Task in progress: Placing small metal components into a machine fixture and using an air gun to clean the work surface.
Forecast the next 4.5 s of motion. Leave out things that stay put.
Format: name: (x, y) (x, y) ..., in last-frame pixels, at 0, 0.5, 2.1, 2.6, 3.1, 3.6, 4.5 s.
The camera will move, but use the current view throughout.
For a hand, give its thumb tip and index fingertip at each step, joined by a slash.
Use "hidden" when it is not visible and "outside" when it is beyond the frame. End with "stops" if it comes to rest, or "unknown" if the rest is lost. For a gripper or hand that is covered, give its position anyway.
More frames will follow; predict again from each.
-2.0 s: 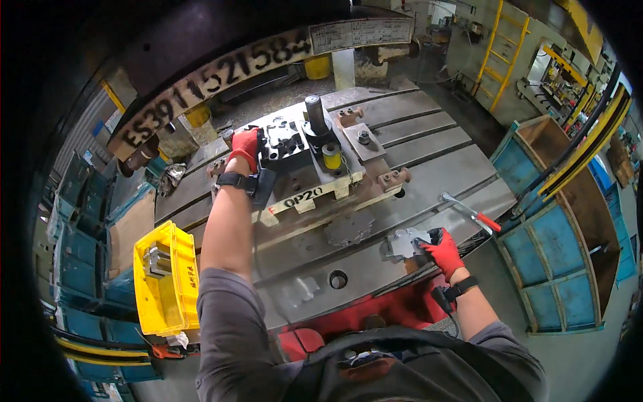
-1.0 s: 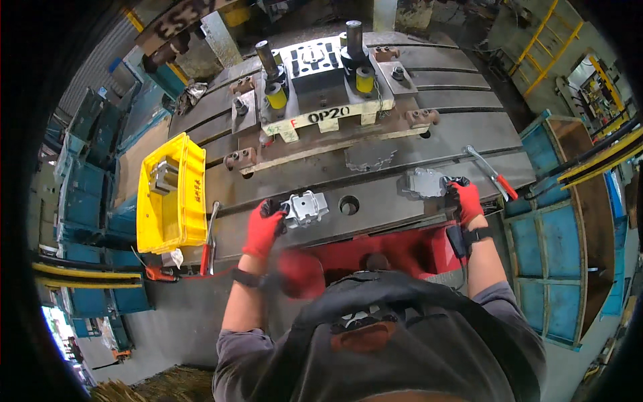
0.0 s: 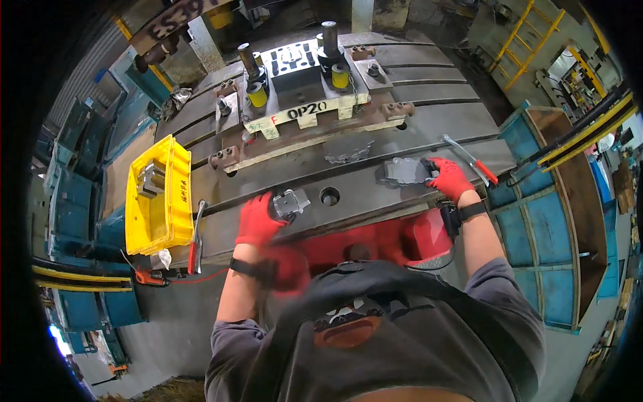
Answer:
notched sheet metal plate: (407, 170) (408, 164) (413, 171) (411, 173) (412, 177) (407, 166) (289, 57)
left hand: (285, 222)/(269, 192) (256, 226)/(245, 205) (262, 262)/(263, 260) (257, 283)/(258, 282) (257, 295)/(258, 293) (262, 294)/(262, 289) (283, 300)/(281, 295)
right hand: (428, 183)/(426, 159) (432, 175)/(431, 162) (430, 163)/(429, 172) (430, 172)/(426, 175) (424, 174)/(427, 171) (427, 156)/(425, 146) (293, 54)/(303, 44)

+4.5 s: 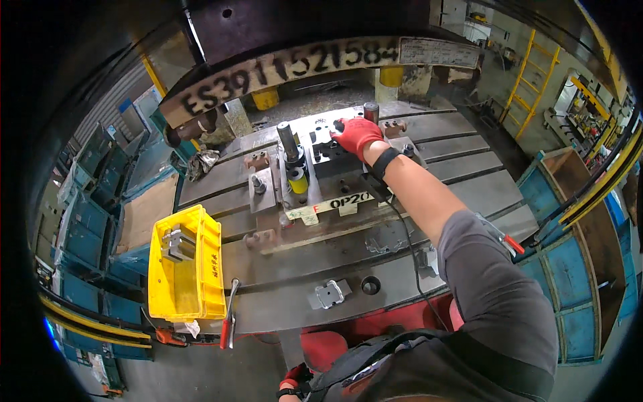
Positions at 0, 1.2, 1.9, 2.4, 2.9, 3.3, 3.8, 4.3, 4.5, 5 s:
left hand: (310, 368)/(307, 363) (310, 367)/(307, 357) (314, 368)/(310, 360) (304, 363)/(301, 357) (307, 359)/(300, 352) (311, 348)/(307, 344) (314, 338)/(315, 331) (310, 340)/(313, 334) (311, 341)/(314, 335) (276, 348)/(282, 348)
right hand: (334, 134)/(343, 122) (325, 172)/(324, 140) (332, 172)/(330, 139) (350, 190)/(353, 155) (509, 286)/(505, 282) (464, 306)/(460, 307) (458, 300)/(457, 299) (462, 304)/(461, 300) (467, 301)/(463, 299) (483, 296)/(485, 293)

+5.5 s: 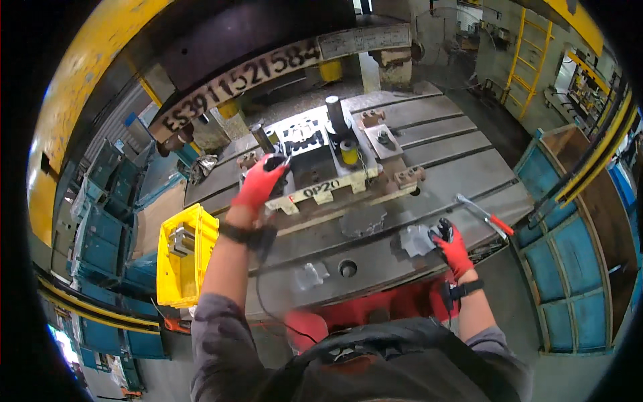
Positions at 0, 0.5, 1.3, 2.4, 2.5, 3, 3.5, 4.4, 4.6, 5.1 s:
notched sheet metal plate: (300, 133) (292, 137) (304, 165) (309, 277) stops
notched sheet metal plate: (418, 239) (415, 240) (417, 239) (420, 225) (410, 202) (296, 134) (294, 134) (300, 134) stops
left hand: (282, 168)/(279, 162) (286, 135)/(278, 137) (271, 165)/(271, 157) (283, 286)/(271, 269) (267, 292)/(268, 283) (274, 353)/(275, 354) (286, 363)/(284, 361) (295, 349)/(291, 343) (300, 348)/(297, 337) (304, 336)/(305, 331)
right hand: (433, 234)/(441, 219) (437, 238)/(441, 224) (435, 238)/(439, 227) (443, 219)/(443, 210) (433, 204)/(434, 192) (318, 123)/(323, 119) (303, 133)/(310, 123) (368, 210)/(373, 186) (475, 232)/(476, 224) (455, 296)/(454, 296)

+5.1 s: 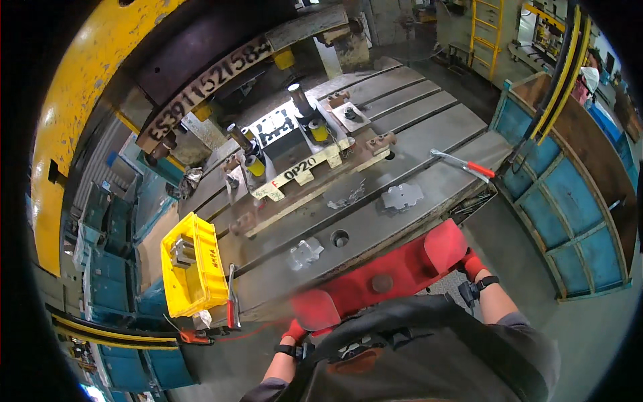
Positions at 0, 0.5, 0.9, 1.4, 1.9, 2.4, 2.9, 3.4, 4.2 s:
notched sheet metal plate: (273, 125) (273, 125) (273, 125) (273, 125) (273, 125) (269, 122) (258, 109) (293, 241) (307, 252)
left hand: (316, 320)/(315, 316) (318, 318)/(318, 314) (320, 320)/(320, 317) (261, 285)/(265, 280) (265, 128)/(253, 131) (261, 118)/(259, 122) (247, 108)/(249, 110) (271, 248)/(271, 240) (308, 270)/(291, 245)
right hand: (453, 251)/(453, 252) (451, 250)/(452, 250) (450, 249)/(453, 253) (452, 202)/(459, 201) (412, 201)/(426, 193) (414, 202)/(428, 193) (411, 202)/(423, 192) (422, 195)/(424, 193) (426, 180)/(428, 182)

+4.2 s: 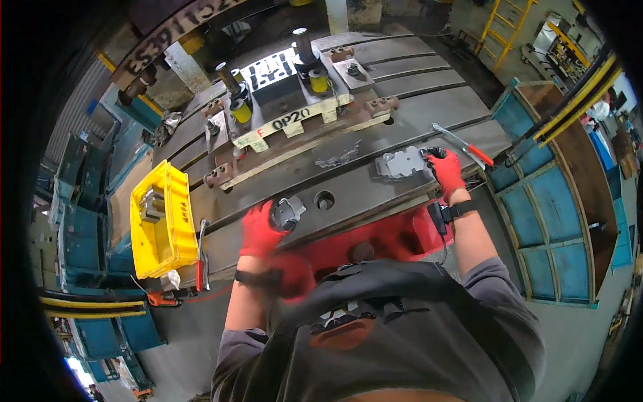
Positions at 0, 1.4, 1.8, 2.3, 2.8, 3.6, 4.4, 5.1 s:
notched sheet metal plate: (405, 162) (272, 67) (266, 70) (269, 66) stops
left hand: (287, 230)/(272, 201) (266, 310)/(266, 310) (263, 303)/(259, 306) (286, 291)/(289, 288) (289, 286)/(290, 280) (288, 285)/(289, 280) (239, 129)/(241, 123) (250, 61)/(251, 66)
right hand: (427, 154)/(428, 156) (281, 59)/(284, 54) (253, 95)/(262, 74) (456, 152)/(457, 147) (438, 229)/(443, 221) (437, 227)/(439, 221) (410, 166)/(425, 157) (408, 168)/(422, 161)

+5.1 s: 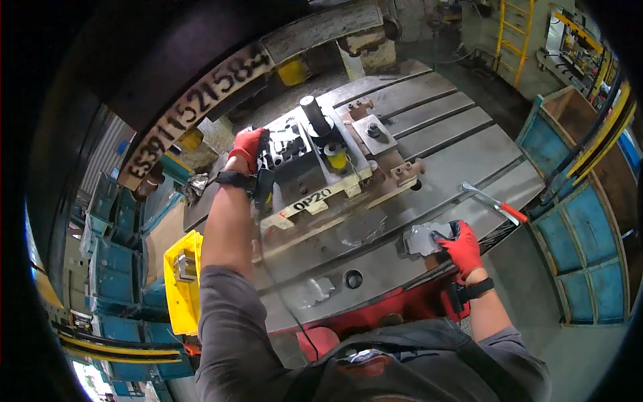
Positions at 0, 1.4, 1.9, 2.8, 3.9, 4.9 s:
notched sheet metal plate: (280, 143) (315, 290) stops
notched sheet metal plate: (427, 238) (426, 228) (429, 230) (366, 162) (278, 143) (278, 138)
left hand: (258, 135)/(260, 140) (317, 306)/(299, 278) (314, 309)/(300, 281) (269, 344)/(273, 333) (297, 360)/(301, 357) (322, 352)/(323, 347)
right hand: (435, 238)/(450, 226) (451, 219)/(450, 224) (456, 228)/(456, 231) (393, 171)/(391, 156) (283, 148)/(283, 132) (491, 277)/(490, 273)

